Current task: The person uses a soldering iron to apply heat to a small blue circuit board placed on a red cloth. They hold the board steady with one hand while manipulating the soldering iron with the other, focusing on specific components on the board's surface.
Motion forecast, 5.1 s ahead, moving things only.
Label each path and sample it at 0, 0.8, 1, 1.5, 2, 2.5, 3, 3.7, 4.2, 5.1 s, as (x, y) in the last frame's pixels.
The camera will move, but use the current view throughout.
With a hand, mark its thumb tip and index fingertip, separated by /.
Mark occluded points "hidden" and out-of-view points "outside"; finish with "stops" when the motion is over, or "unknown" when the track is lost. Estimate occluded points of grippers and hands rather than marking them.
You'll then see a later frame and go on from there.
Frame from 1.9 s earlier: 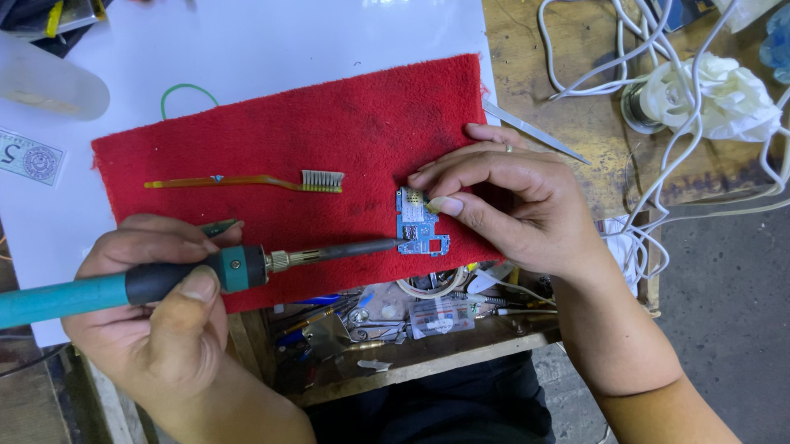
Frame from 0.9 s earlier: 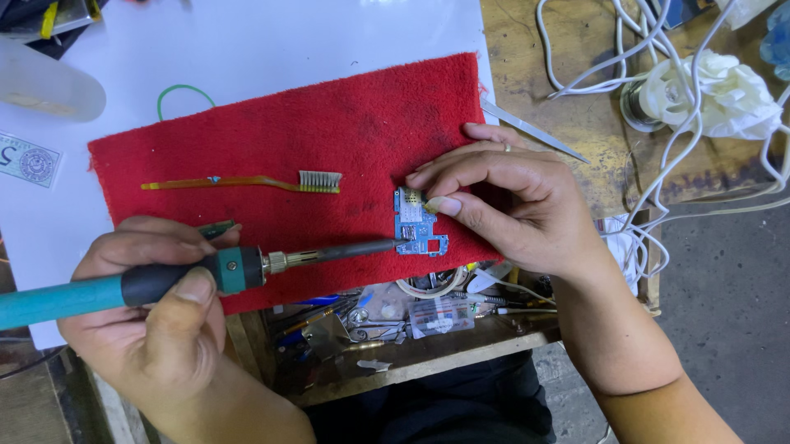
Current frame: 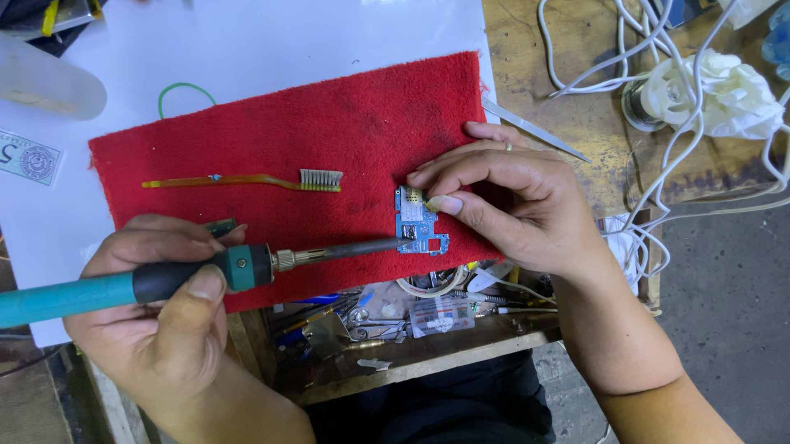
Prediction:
teal and black soldering iron: (242, 268) (244, 262) (242, 261) (235, 267) (212, 268) (229, 331) (256, 319) (265, 314) (271, 309) (270, 318)
left hand: (208, 269)/(199, 255) (209, 265)/(199, 248) (207, 265)/(193, 247) (200, 273)/(187, 253) (172, 276)/(161, 260) (195, 347)/(175, 327) (227, 334)/(210, 314) (240, 327)/(216, 313) (250, 325)/(227, 310) (249, 332)/(222, 318)
right hand: (446, 204)/(441, 203) (446, 205)/(441, 204) (446, 205)/(441, 204) (440, 199)/(439, 197) (450, 177)/(453, 173) (445, 217)/(441, 205) (438, 231)/(431, 217) (435, 231)/(426, 224) (433, 231)/(427, 223) (470, 144)/(472, 134)

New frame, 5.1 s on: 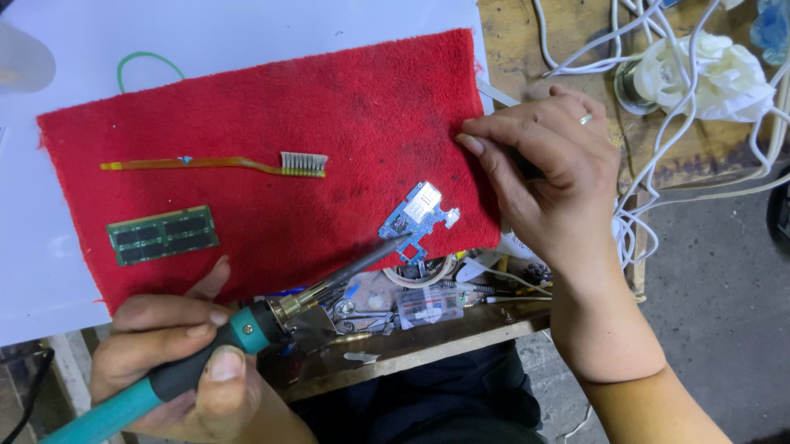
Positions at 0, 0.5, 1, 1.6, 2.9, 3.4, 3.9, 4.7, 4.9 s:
teal and black soldering iron: (249, 329) (248, 329) (239, 332) (243, 324) (249, 321) (252, 317) (250, 317) (250, 311) (247, 311)
left hand: (225, 347)/(194, 330) (223, 344)/(186, 330) (209, 342)/(180, 325) (221, 337)/(190, 325) (228, 335)/(198, 324) (227, 335)/(194, 317) (225, 331)/(196, 316) (224, 325)/(197, 313) (221, 321)/(198, 311)
right hand: (467, 139)/(471, 128) (450, 194)/(438, 169) (447, 246)/(424, 187) (444, 247)/(442, 184) stops

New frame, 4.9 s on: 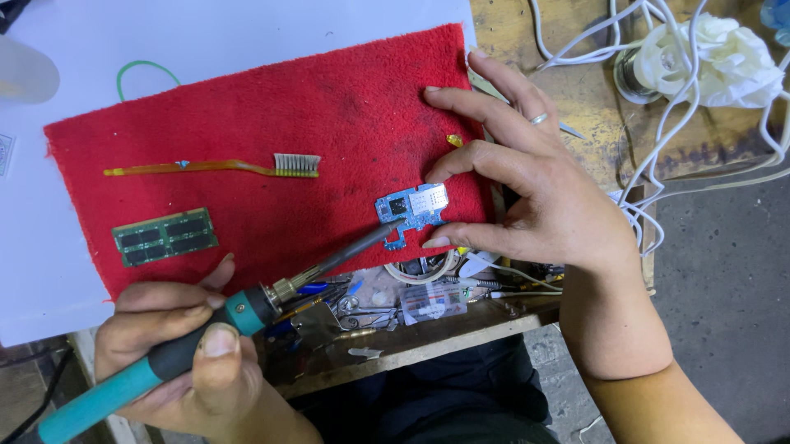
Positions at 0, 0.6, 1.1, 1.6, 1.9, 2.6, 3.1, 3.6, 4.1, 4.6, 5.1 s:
left hand: (217, 322)/(196, 312) (216, 322)/(192, 312) (210, 319)/(192, 309) (208, 319)/(189, 310) (206, 320)/(181, 307) (219, 336)/(188, 318) (233, 313)/(210, 303) (223, 325)/(201, 311) (219, 327)/(196, 311) (218, 321)/(198, 307) (223, 323)/(198, 305)

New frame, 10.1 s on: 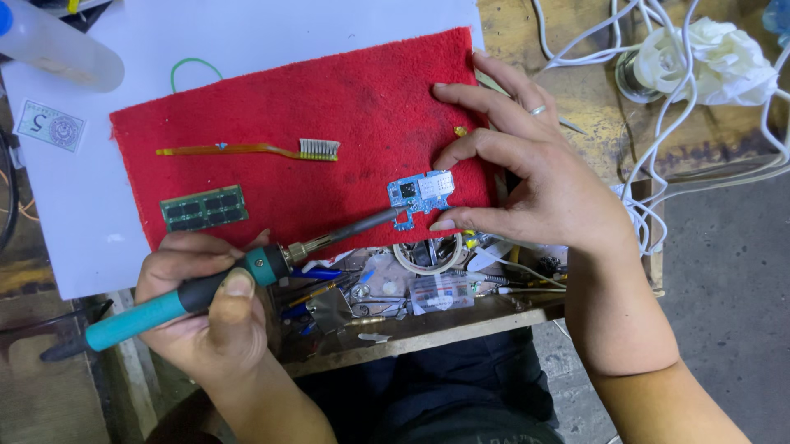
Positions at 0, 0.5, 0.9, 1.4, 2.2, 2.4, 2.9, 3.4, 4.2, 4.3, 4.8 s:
teal and black soldering iron: (260, 265) (261, 261) (261, 255) (266, 252) (262, 227) (260, 222) (251, 227) (252, 227) (278, 277) (276, 257) (227, 188)
small blue circuit board: (421, 194) (422, 189) (425, 190) (427, 190) (424, 181) (424, 180) (423, 183) (422, 184) (424, 202) (421, 202) (423, 172)
left hand: (237, 276)/(216, 263) (238, 272)/(220, 264) (237, 261)/(221, 256) (242, 257)/(222, 251) (236, 229)/(210, 226) (237, 225)/(211, 221) (225, 224)/(203, 224) (226, 237)/(204, 235) (260, 284)/(232, 272) (259, 255)/(239, 240) (191, 193)/(183, 186)
right hand: (446, 227)/(447, 172) (448, 225)/(448, 170) (446, 227)/(451, 168) (448, 227)/(453, 169) (455, 217)/(453, 159) (453, 216)/(455, 159) (448, 214)/(453, 160) (449, 217)/(453, 163) (458, 230)/(445, 175) (454, 229)/(444, 174) (456, 214)/(457, 153)

